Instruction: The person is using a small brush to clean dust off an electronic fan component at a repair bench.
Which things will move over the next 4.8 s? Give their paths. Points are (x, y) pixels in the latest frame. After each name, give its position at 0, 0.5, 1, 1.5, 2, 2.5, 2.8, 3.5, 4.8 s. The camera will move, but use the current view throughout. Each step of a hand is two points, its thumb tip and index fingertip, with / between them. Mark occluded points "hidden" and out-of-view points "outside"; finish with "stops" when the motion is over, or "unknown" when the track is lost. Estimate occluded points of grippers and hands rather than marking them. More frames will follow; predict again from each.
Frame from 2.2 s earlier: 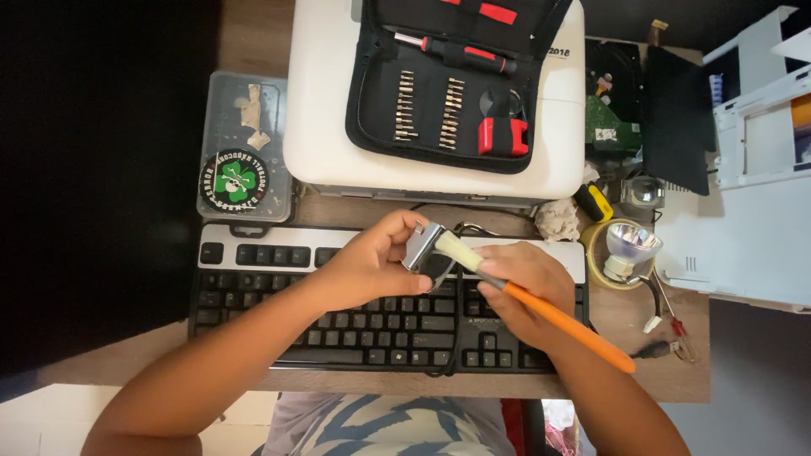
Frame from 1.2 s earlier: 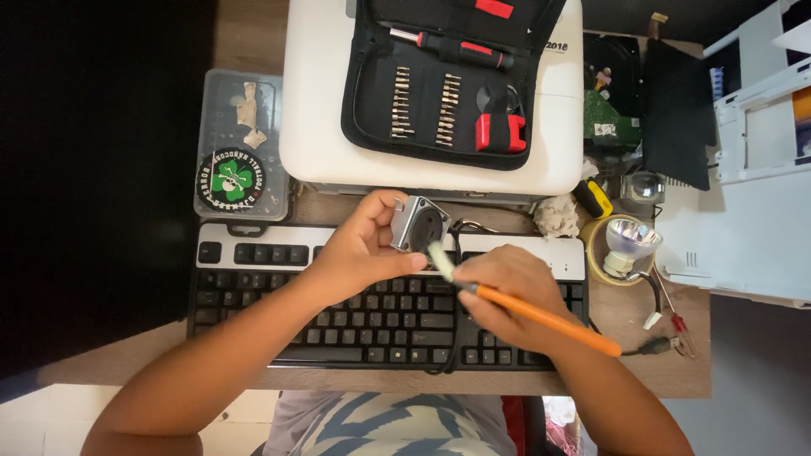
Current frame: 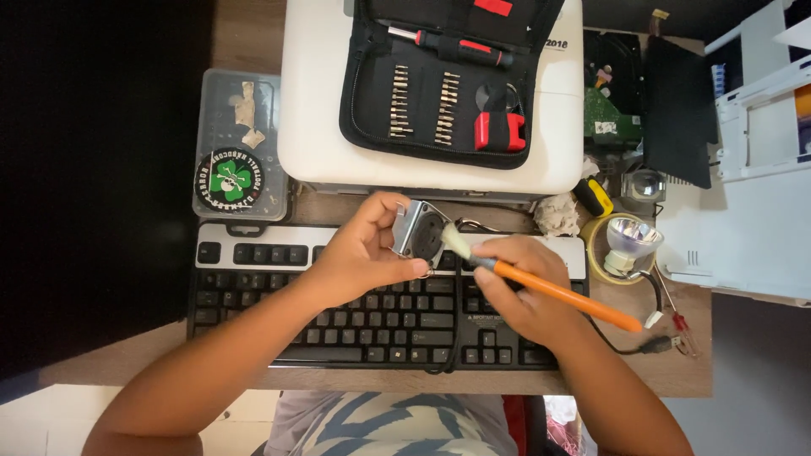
small black fan component in metal bracket: (422, 232) (428, 246) (423, 242) (424, 233) (428, 251) stops
orange-handled brush: (542, 286) (544, 301) (543, 283) (514, 295) (559, 261) (544, 288) (560, 249) (552, 264) (527, 297)
left hand: (426, 269)/(415, 217) (431, 281)/(426, 231) (429, 279)/(422, 225) (425, 266)/(415, 217) (430, 288)/(427, 238) (429, 289)/(429, 239) (430, 288)/(428, 240) (426, 286)/(425, 240) (413, 272)/(420, 232)
right hand: (479, 268)/(474, 252) (481, 299)/(473, 283) (487, 257)/(485, 240) (460, 302)/(449, 293) (495, 252)/(495, 233) (475, 280)/(473, 263) (498, 251)/(499, 231) (491, 254)/(487, 231) (472, 282)/(465, 259)

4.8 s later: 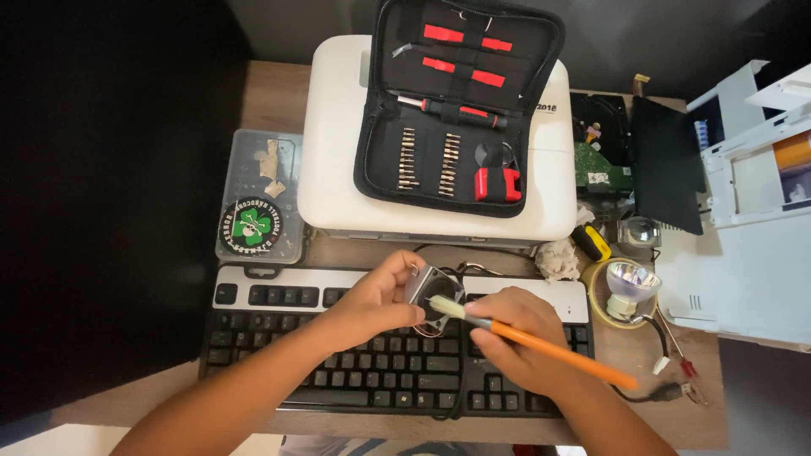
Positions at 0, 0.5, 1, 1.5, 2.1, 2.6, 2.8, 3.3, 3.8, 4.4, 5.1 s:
small black fan component in metal bracket: (436, 296) (433, 290) (434, 292) (436, 293) (437, 307) (433, 315) stops
orange-handled brush: (532, 342) (551, 315) (540, 332) (554, 355) (559, 337) (547, 354) (543, 339) (550, 337) (528, 363) (547, 335) (539, 340)
left hand: (422, 316)/(428, 278) (419, 310)/(423, 272) (421, 316)/(439, 268) (420, 316)/(440, 271) (424, 329)/(448, 286) (426, 325)/(443, 294) (425, 326)/(441, 296) (425, 325)/(440, 295) (425, 330)/(442, 300) (425, 325)/(442, 295) (423, 350)/(443, 294)
right hand: (479, 327)/(471, 305) (496, 302)/(491, 282) (481, 311)/(474, 287) (486, 321)/(479, 315) (492, 302)/(487, 304) (479, 325)/(470, 315) (476, 311)/(469, 299) (482, 311)/(475, 297) (465, 333)/(457, 317) (482, 308)/(477, 293) (473, 312)/(468, 298)

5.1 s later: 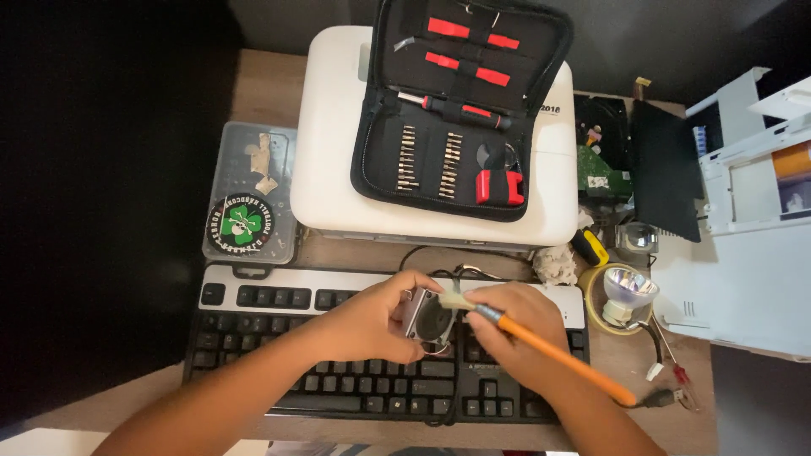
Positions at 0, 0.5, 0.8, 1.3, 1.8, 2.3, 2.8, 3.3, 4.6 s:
orange-handled brush: (539, 343) (542, 342) (538, 344) (539, 347) (538, 347) (538, 347) (539, 347) (539, 349) (515, 364)
left hand: (420, 352)/(441, 294) (422, 350)/(439, 290) (423, 351)/(436, 292) (422, 351)/(436, 292) (424, 352)/(437, 292) (425, 351)/(437, 292) (426, 351)/(437, 292) (425, 352)/(437, 292) (419, 297)/(443, 279)
right hand: (471, 314)/(466, 299) (471, 315)/(467, 299) (468, 314)/(465, 300) (465, 316)/(463, 302) (465, 316)/(461, 303) (465, 316)/(461, 302) (465, 315)/(461, 303) (464, 317)/(462, 301) (457, 344)/(440, 321)

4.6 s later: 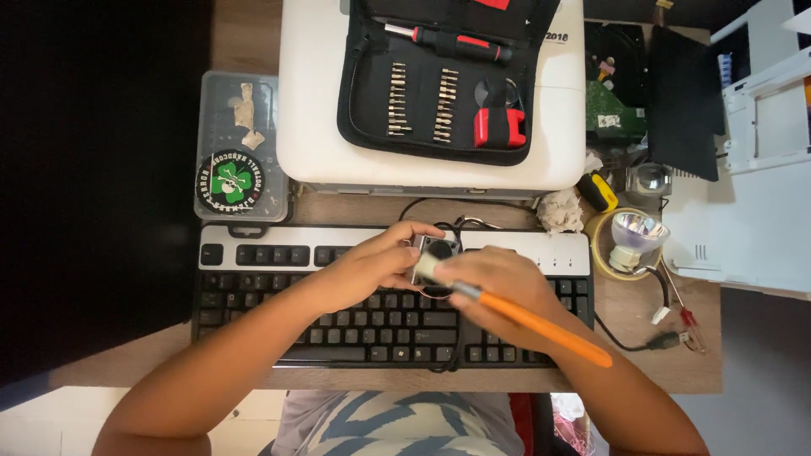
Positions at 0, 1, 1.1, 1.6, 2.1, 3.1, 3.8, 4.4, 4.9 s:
small black fan component in metal bracket: (436, 261) (434, 264) (433, 265) (432, 264) (432, 265) (434, 265) (434, 264) (434, 265) (439, 285)
orange-handled brush: (514, 313) (519, 319) (532, 318) (528, 312) (524, 302) (534, 296) (525, 286) (532, 296) (534, 334)
left hand: (416, 250)/(442, 233) (415, 253)/(443, 235) (415, 252)/(442, 234) (415, 254)/(443, 236) (415, 254)/(443, 237) (416, 253)/(443, 236) (419, 253)/(443, 236) (421, 266)/(441, 238) (439, 312)/(452, 250)
right hand: (455, 295)/(437, 273) (450, 308)/(437, 301) (458, 303)/(442, 292) (458, 297)/(443, 285) (455, 291)/(450, 293) (464, 278)/(454, 273) (463, 272)/(458, 271) (462, 275)/(454, 273) (464, 293)/(463, 285)

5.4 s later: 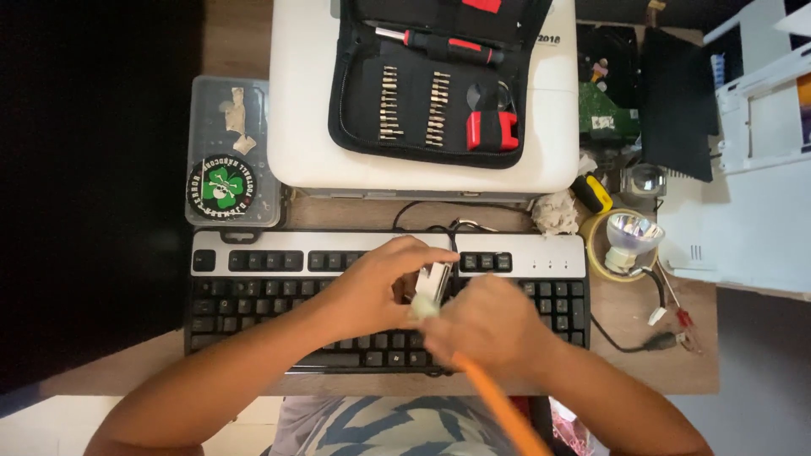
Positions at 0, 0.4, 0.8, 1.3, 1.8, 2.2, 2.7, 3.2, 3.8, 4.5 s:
orange-handled brush: (484, 385) (515, 346) (504, 381) (522, 350) (502, 346) (502, 363) (517, 345) (515, 330) (517, 338) (524, 319)
right hand: (432, 335)/(429, 322) (446, 301)/(440, 292) (449, 319)/(443, 316) (453, 303)/(445, 285) (445, 300)/(435, 283) (443, 317)/(428, 297) (448, 301)/(439, 283) (454, 290)/(444, 281) (449, 300)/(443, 289) (462, 285)/(452, 280)

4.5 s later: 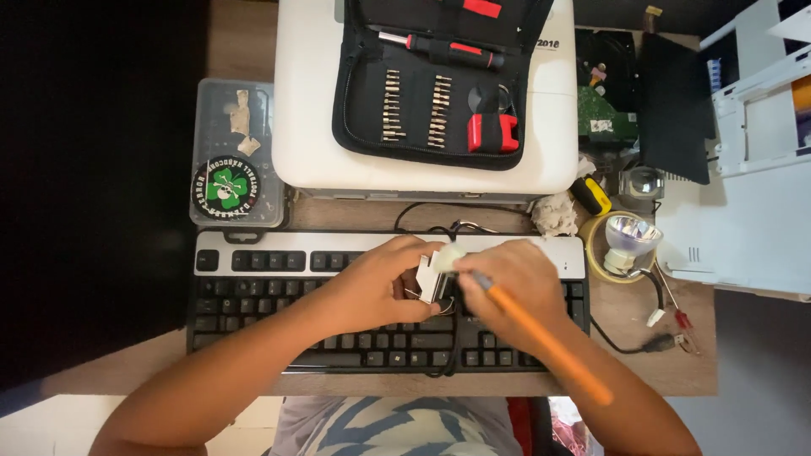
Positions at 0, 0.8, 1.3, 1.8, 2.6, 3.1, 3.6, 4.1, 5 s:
orange-handled brush: (523, 319) (544, 346) (527, 317) (529, 354) (539, 318) (541, 358) (536, 312) (540, 338) (524, 317)
right hand: (462, 286)/(452, 280) (465, 301)/(447, 291) (460, 284)/(451, 272) (456, 311)/(439, 297) (469, 296)/(452, 287) (460, 295)/(447, 289) (464, 279)/(453, 276) (452, 300)/(441, 287) (456, 287)/(444, 274)

